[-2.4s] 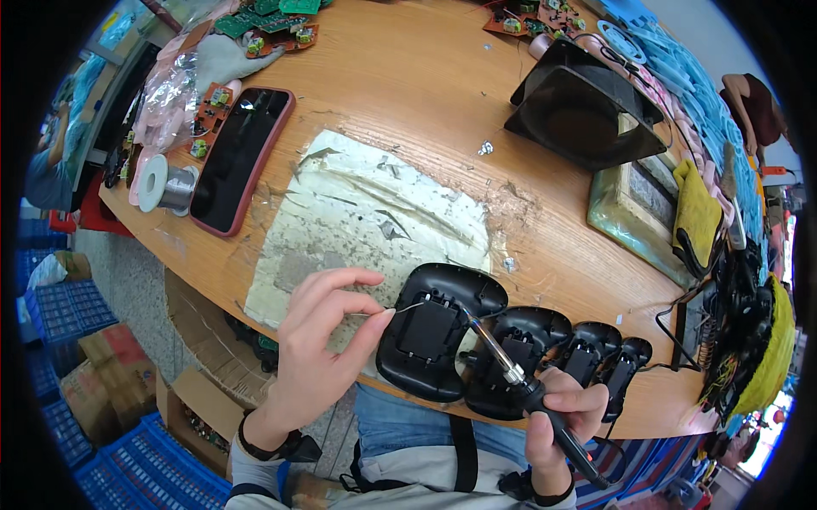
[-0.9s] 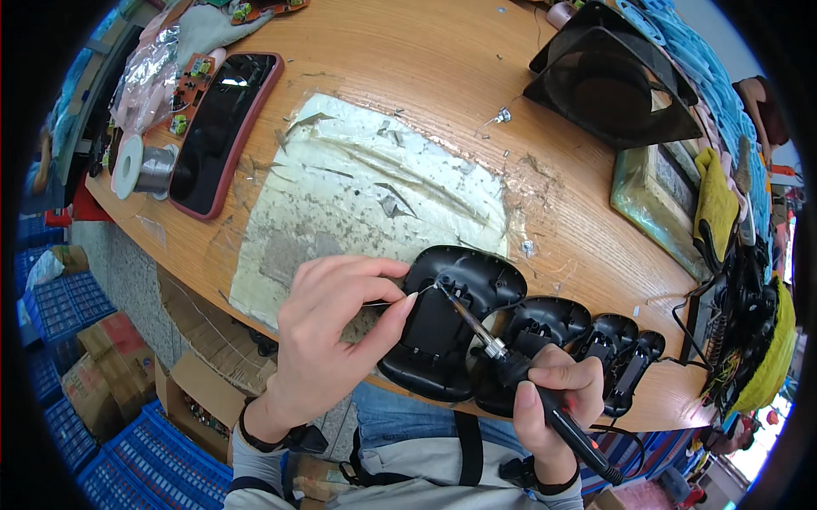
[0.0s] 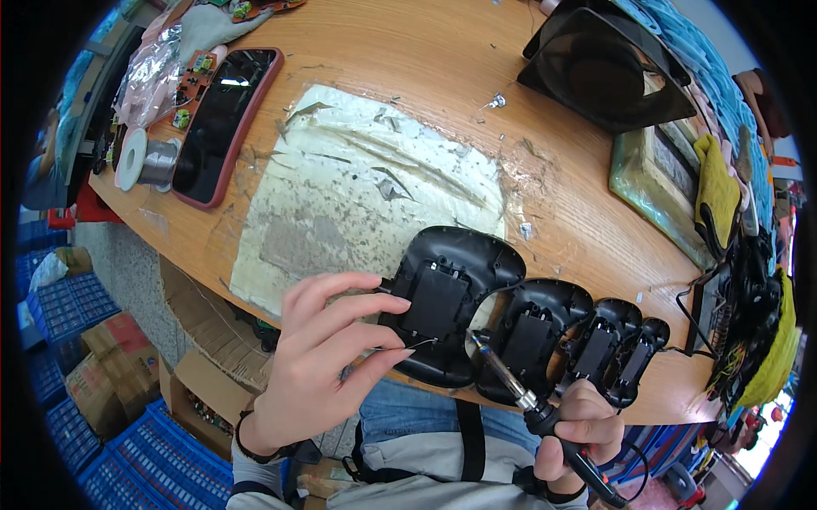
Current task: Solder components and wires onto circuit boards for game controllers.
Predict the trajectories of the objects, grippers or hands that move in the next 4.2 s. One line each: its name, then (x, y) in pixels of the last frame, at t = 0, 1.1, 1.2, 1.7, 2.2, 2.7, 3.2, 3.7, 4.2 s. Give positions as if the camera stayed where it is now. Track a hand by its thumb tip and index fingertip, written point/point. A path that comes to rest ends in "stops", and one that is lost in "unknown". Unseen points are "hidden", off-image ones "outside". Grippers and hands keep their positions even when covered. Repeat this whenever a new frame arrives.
black-handled soldering iron: (541, 418) (505, 415) (505, 415) (516, 424) (585, 409) (577, 391) (574, 389) (573, 388) (584, 430)
thin silver solder wire: (414, 347) (415, 345) (415, 344) (406, 346) (507, 331) (515, 317) (516, 317) (517, 315) (511, 379)
right hand: (535, 442)/(572, 423) (499, 429)/(520, 422) (499, 429)/(520, 422) (508, 439)/(532, 429) (580, 427)/(608, 413) (574, 407)/(599, 396) (573, 404)/(597, 393) (571, 403)/(596, 393) (576, 444)/(603, 431)

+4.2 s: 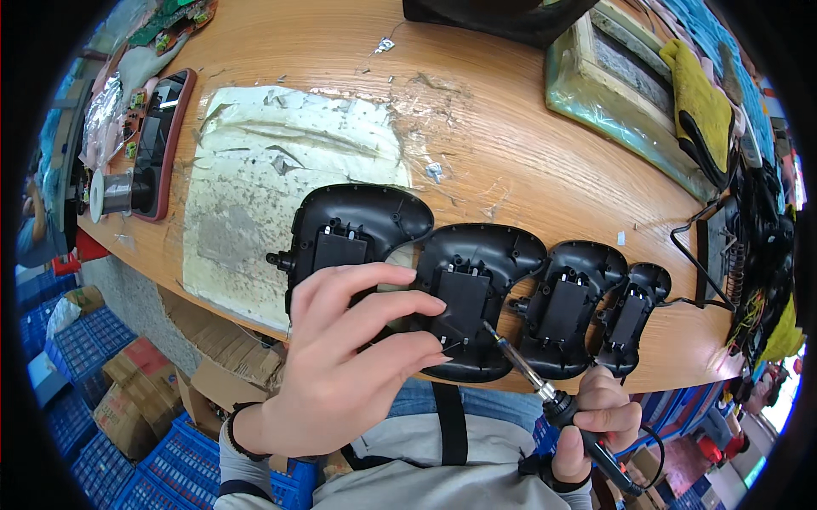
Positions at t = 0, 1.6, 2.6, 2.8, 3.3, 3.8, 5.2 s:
black-handled soldering iron: (560, 409) (535, 410) (620, 378) (617, 369) (613, 359) (609, 356) (599, 406)
thin silver solder wire: (447, 349) (453, 344) (538, 299) (551, 283) (554, 277) hidden (548, 344)
left hand: (420, 357)/(415, 343) (431, 354)/(434, 342) (499, 294)/(516, 289) (518, 284)/(530, 279) (521, 279)/(531, 273) unknown
right hand: (551, 428)/(585, 412) (530, 426)/(555, 416) (620, 398)/(643, 384) (619, 385)/(642, 372) (614, 371)/(637, 361) (612, 366)/(633, 355) (594, 422)/(616, 410)

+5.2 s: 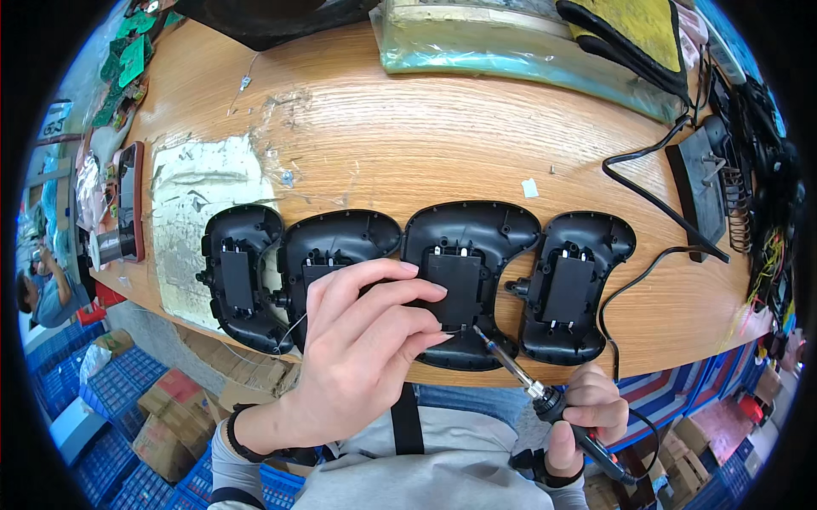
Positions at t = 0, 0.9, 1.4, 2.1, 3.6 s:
black-handled soldering iron: (550, 404) (540, 404) (537, 404) (634, 377) (626, 342)
thin silver solder wire: (452, 333) (450, 333) (452, 333) (517, 288) (553, 257)
left hand: (424, 336)/(420, 332) (422, 335)/(418, 331) (427, 337)/(420, 330) (461, 289)/(480, 282) (516, 270)/(530, 260)
right hand: (545, 423)/(574, 409) (535, 422)/(562, 408) (532, 421)/(560, 408) (623, 407)/(656, 385) (631, 352)/(650, 346)

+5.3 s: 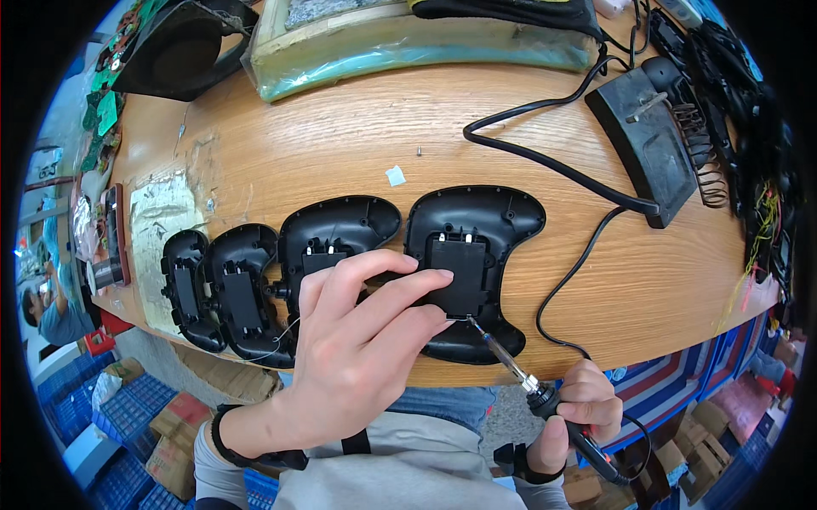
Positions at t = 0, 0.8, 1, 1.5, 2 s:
black-handled soldering iron: (544, 400) (539, 406) (540, 411) (588, 414) (572, 428)
thin silver solder wire: (453, 320) (459, 320) (457, 320) (95, 198) (120, 113)
left hand: (419, 329)/(424, 323) (426, 331)/(427, 324) (424, 331)/(425, 323) (89, 210)/(88, 207) (118, 118)/(117, 116)
right hand: (540, 418)/(567, 405) (533, 422)/(558, 412) (530, 426)/(556, 419) (592, 439)/(609, 423) (602, 428)/(590, 460)

